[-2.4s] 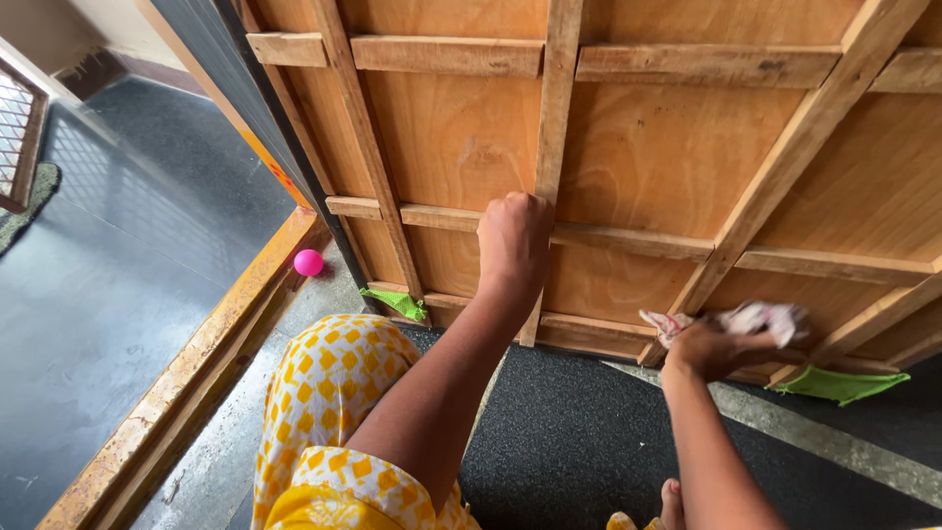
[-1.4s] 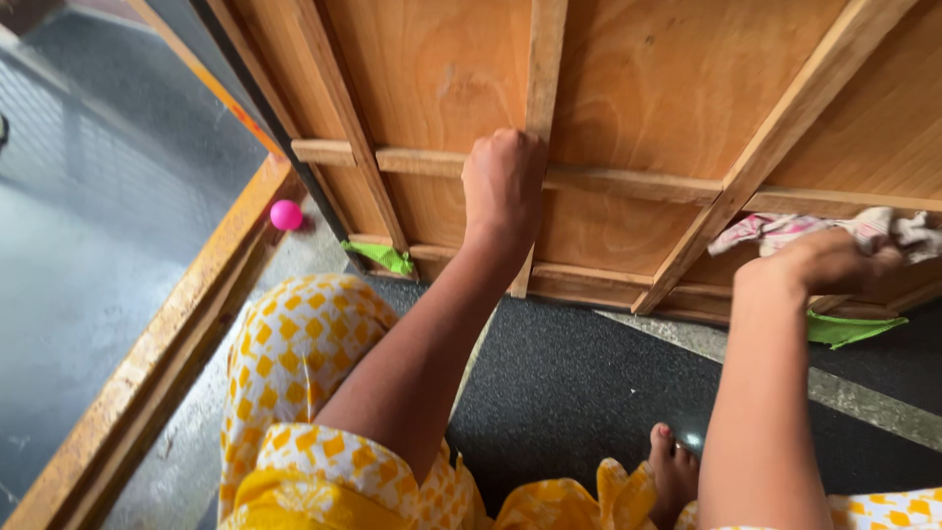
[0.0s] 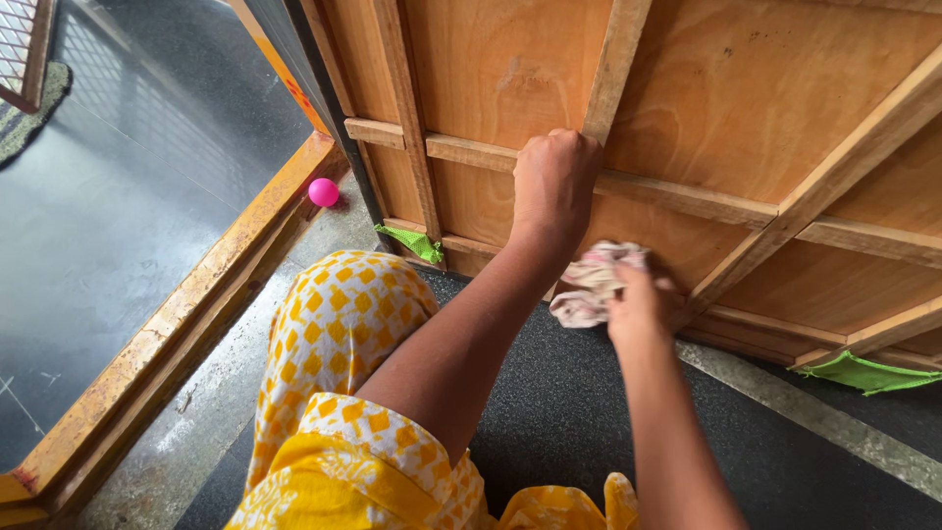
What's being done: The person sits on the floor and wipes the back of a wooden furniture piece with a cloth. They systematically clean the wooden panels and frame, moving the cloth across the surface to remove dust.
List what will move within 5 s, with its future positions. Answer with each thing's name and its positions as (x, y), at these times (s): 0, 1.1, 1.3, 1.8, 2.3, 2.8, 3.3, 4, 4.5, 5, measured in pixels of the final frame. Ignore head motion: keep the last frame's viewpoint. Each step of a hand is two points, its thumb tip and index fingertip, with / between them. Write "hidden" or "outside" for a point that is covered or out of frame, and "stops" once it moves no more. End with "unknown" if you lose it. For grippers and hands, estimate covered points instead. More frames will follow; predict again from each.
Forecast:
white and pink cloth rag: (596, 283) (672, 252) (642, 286) (652, 281) (594, 281) (643, 319) (597, 301) (557, 307) (803, 253) (772, 330)
right hand: (618, 263)/(628, 255) (670, 267)/(691, 252) (651, 297)/(662, 282) (648, 290)/(661, 272) (587, 299)/(598, 276) (627, 330)/(650, 324) (605, 301)/(604, 295) (598, 295)/(596, 291) (834, 234)/(829, 233) (779, 321)/(804, 323)

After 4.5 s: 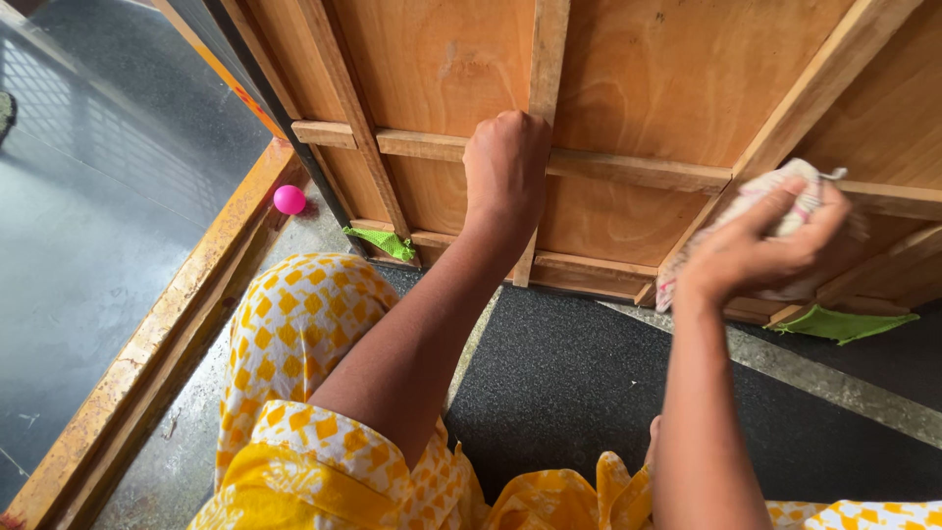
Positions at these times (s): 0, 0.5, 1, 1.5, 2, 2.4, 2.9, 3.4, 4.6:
white and pink cloth rag: (765, 213) (749, 294) (738, 322) (693, 322) (546, 291) (599, 302) (546, 292) (485, 288) (422, 214)
left hand: (510, 158)/(522, 156) (512, 152)/(524, 153) (513, 151)/(524, 153) (511, 154)/(523, 155) (510, 169)/(522, 162) (510, 169)/(521, 159) (506, 163)/(515, 163) (458, 159)/(442, 156) (245, 122)/(240, 108)
right hand: (793, 191)/(789, 190) (755, 284)/(780, 284) (712, 278)/(702, 274) (676, 288)/(665, 288) (543, 286)/(544, 282) (614, 284)/(625, 285) (551, 283)/(556, 279) (474, 270)/(467, 266) (437, 203)/(429, 201)

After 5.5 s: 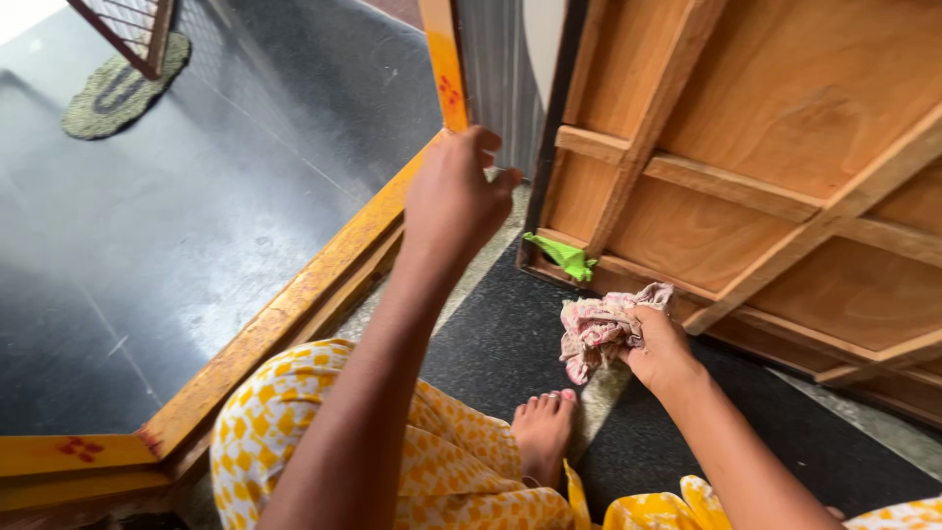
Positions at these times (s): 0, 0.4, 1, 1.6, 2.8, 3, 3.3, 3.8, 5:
white and pink cloth rag: (603, 327) (548, 304) (524, 300) (541, 231) (586, 92) (569, 177) (632, 174) (835, 218) outside
left hand: (515, 176)/(495, 152) (507, 197)/(489, 173) (491, 191)/(476, 167) (478, 204)/(463, 182) (497, 206)/(485, 181) (524, 208)/(507, 194) (627, 224)/(599, 169) (779, 82)/(751, 102) (931, 106)/outside
right hand: (625, 310)/(617, 301) (550, 279)/(546, 271) (519, 254)/(515, 255) (534, 226)/(560, 210) (642, 28)/(647, 46) (605, 128)/(605, 146) (678, 159)/(634, 111) outside/(930, 187) outside

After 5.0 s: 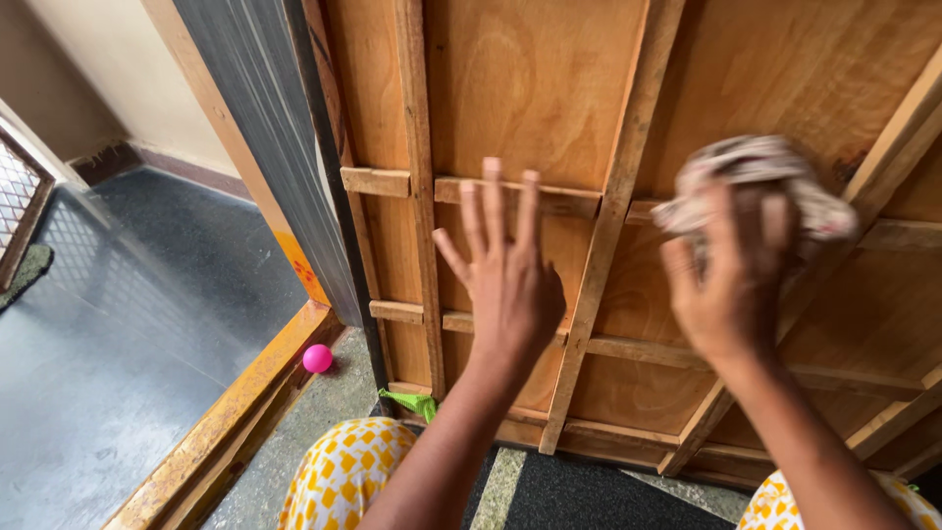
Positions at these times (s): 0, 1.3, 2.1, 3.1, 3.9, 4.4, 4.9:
white and pink cloth rag: (754, 194) outside outside outside outside (763, 199) (776, 198)
left hand: (530, 269)/(526, 175) (624, 263)/(601, 190) (629, 262)/(608, 183) (603, 239)/(603, 181) (551, 227)/(549, 185) (579, 237)/(577, 189) (667, 262)/(675, 205)
right hand: (681, 237)/(716, 181) outside outside outside (913, 212)/outside (733, 229)/(701, 197) (714, 209)/(715, 200)

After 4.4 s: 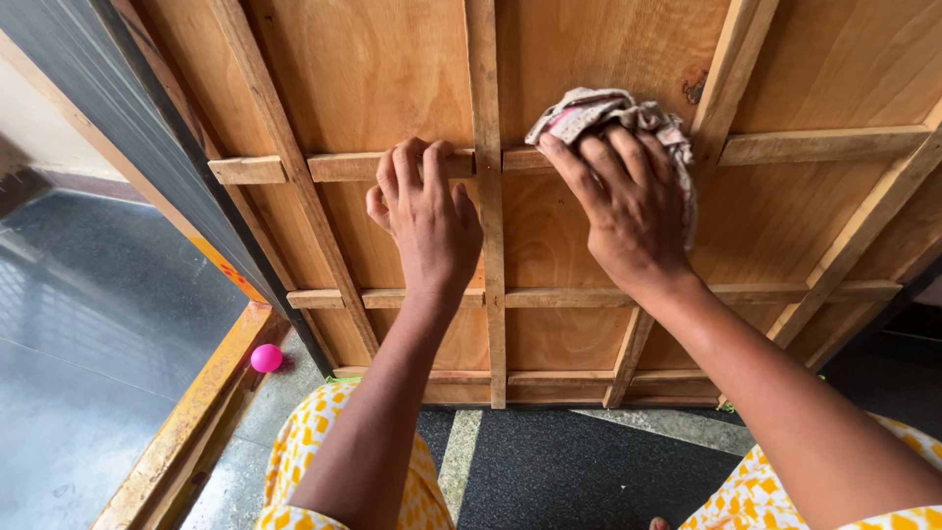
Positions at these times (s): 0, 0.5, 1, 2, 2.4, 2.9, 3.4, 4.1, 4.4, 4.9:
white and pink cloth rag: (618, 132) (618, 129) (562, 118) (444, 120) (415, 154) (234, 180) (321, 162) (434, 158) (372, 139) (459, 156)
left hand: (459, 194)/(444, 147) (538, 205)/(532, 149) (596, 185)/(609, 140) (427, 144)/(440, 106) (412, 178)/(415, 150) (251, 215)/(224, 181) (345, 196)/(340, 171) (419, 191)/(418, 162) (382, 172)/(365, 142) (455, 208)/(470, 172)
right hand: (599, 165)/(564, 138) (569, 148)/(567, 139) (617, 143)/(602, 120) (673, 126)/(713, 53) (668, 140)/(704, 68) (658, 145)/(688, 78) (664, 153)/(687, 82) (665, 153)/(690, 80) (660, 143)/(687, 81) (678, 148)/(698, 81)

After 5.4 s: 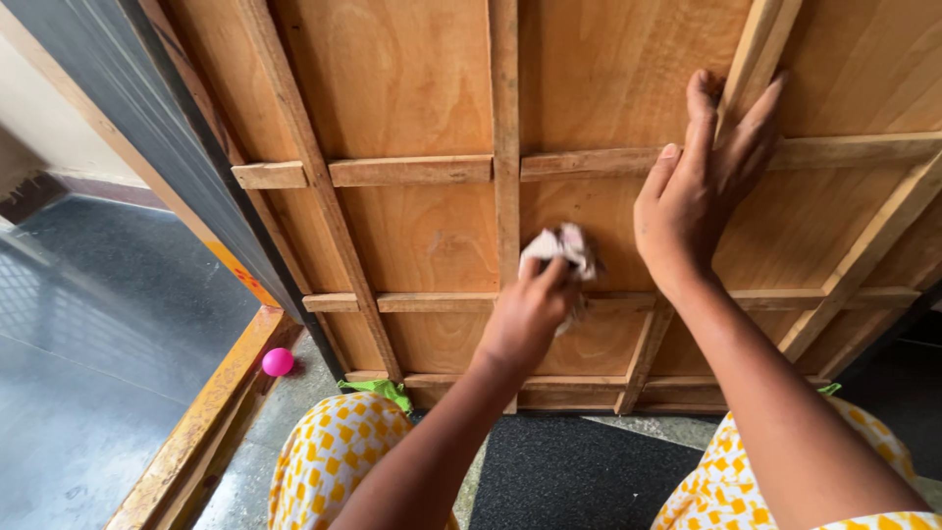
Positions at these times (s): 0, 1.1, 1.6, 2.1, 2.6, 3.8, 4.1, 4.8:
white and pink cloth rag: (559, 265) (579, 196) (648, 273) (625, 218) (639, 194) (728, 288) (761, 178) (822, 206)
left hand: (558, 297)/(578, 283) (560, 233)/(570, 210) (632, 278)/(646, 263) (613, 220)/(622, 195) (663, 228)/(636, 181) (614, 318)/(626, 272) (613, 329)/(624, 305) (603, 316)/(619, 303)
right hand: (680, 150)/(702, 83) (758, 134)/(791, 92) (729, 152)/(729, 127) (625, 238)/(637, 184) (682, 195)/(665, 168) (754, 271)/(753, 257) (802, 211)/(810, 166) (859, 207)/(882, 171)

